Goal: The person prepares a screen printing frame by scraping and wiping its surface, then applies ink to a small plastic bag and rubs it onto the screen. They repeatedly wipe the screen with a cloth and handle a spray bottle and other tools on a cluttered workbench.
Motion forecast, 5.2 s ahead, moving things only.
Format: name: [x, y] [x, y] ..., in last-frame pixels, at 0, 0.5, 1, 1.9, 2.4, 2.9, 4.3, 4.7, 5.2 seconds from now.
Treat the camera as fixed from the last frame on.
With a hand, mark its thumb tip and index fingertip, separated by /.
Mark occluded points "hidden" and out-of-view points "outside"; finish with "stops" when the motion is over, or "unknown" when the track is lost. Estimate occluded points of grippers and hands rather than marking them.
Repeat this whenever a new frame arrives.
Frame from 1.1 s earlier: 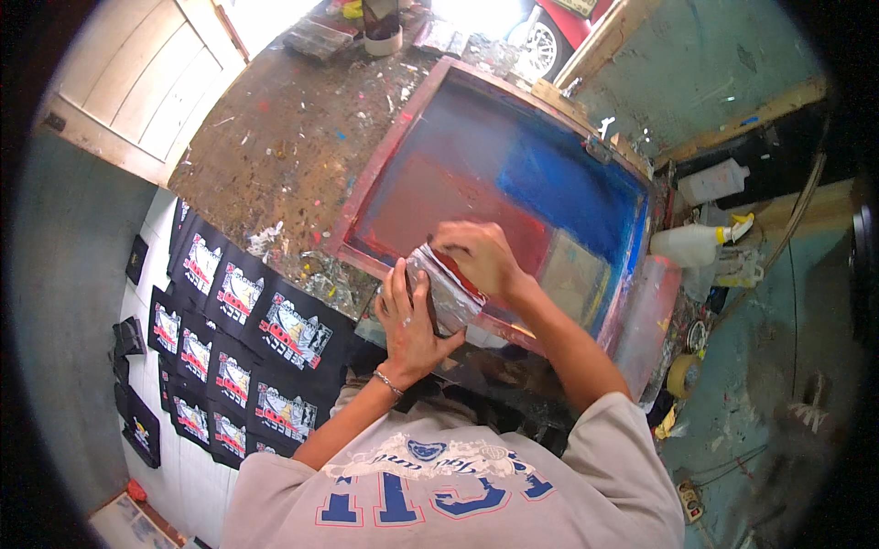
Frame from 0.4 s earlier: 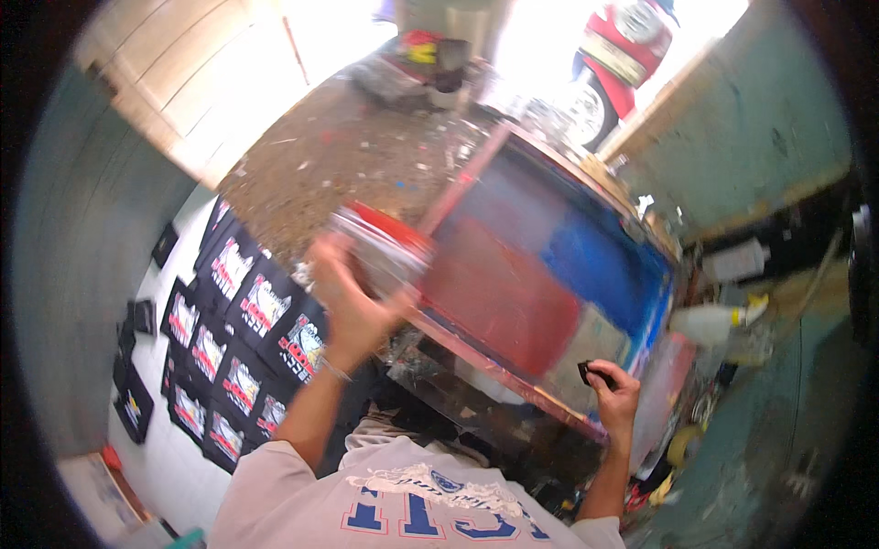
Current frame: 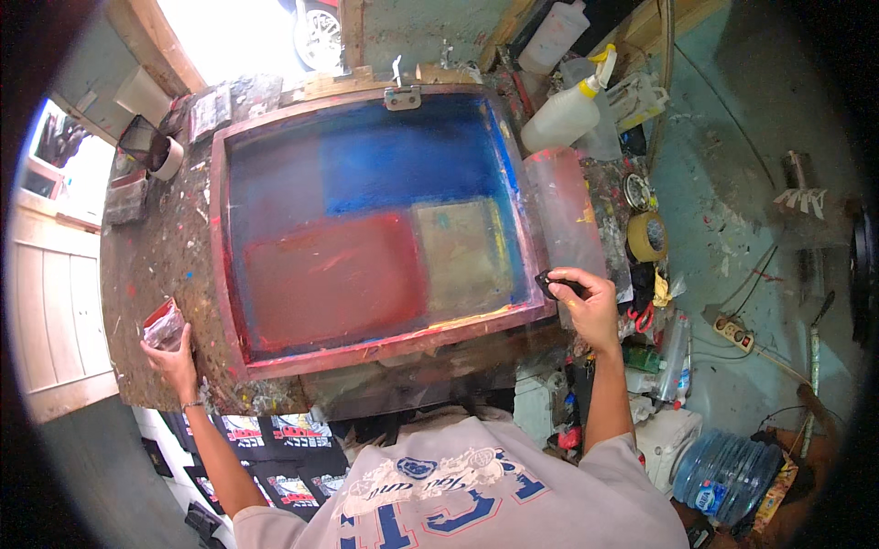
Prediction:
small black scraper: [552, 284] [564, 273] [619, 203] hidden hidden hidden hidden hidden hidden
red cloth: hidden hidden hidden hidden hidden [589, 401] [452, 206] [437, 217] [429, 223]
left hand: [183, 328]/[139, 340] [385, 365]/[378, 336] [366, 348]/[357, 332] [359, 371]/[354, 351] [352, 365]/[349, 341] [352, 348]/[348, 327] [400, 367]/[397, 348] stops
right hand: [550, 286]/[548, 276] [561, 274]/[561, 263] [612, 198]/[622, 195] [528, 310]/[530, 311] [546, 336]/[544, 331] [612, 395]/[610, 387] [453, 239]/[454, 225] [439, 250]/[436, 237] [428, 234]/[430, 223]

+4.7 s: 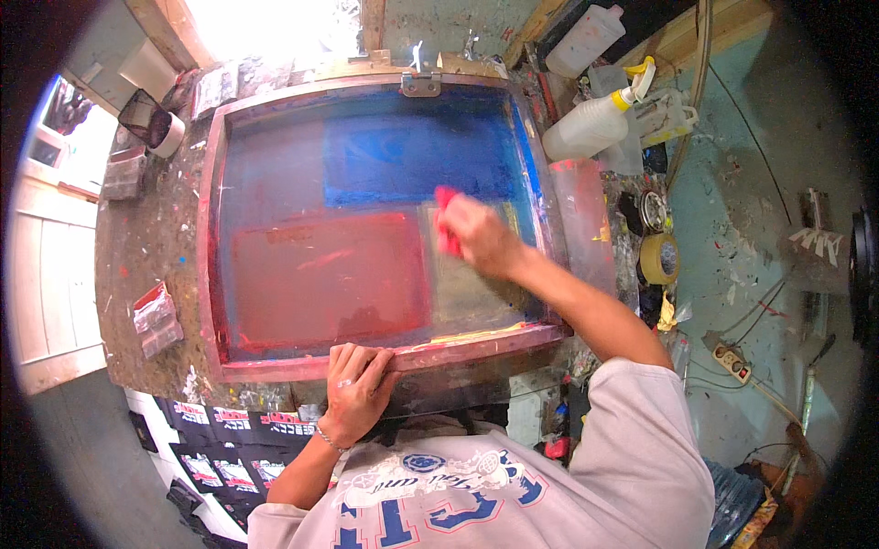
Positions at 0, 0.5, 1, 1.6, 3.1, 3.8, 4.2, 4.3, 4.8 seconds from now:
red cloth: [446, 220] [438, 226] [433, 265] [469, 201] [483, 190] [492, 296] [499, 303] [516, 266] [481, 282]
wooden screen printing frame: [376, 217] [376, 217] [376, 217] [376, 217] [376, 217] [376, 217] [417, 144] [413, 134] [409, 150]
left hand: [392, 374]/[391, 354] [394, 375]/[392, 354] [393, 374]/[391, 354] [390, 373]/[388, 353] [390, 368]/[386, 350] [392, 374]/[387, 355] [385, 321]/[351, 277] [389, 311]/[349, 265] [383, 333]/[345, 282]
right hand: [446, 255]/[444, 241] [436, 237]/[439, 225] [425, 270]/[427, 253] [468, 213]/[471, 196] [496, 218]/[485, 212] [509, 303]/[493, 299] [503, 312]/[507, 293] [513, 271]/[524, 258] [451, 301]/[461, 265]

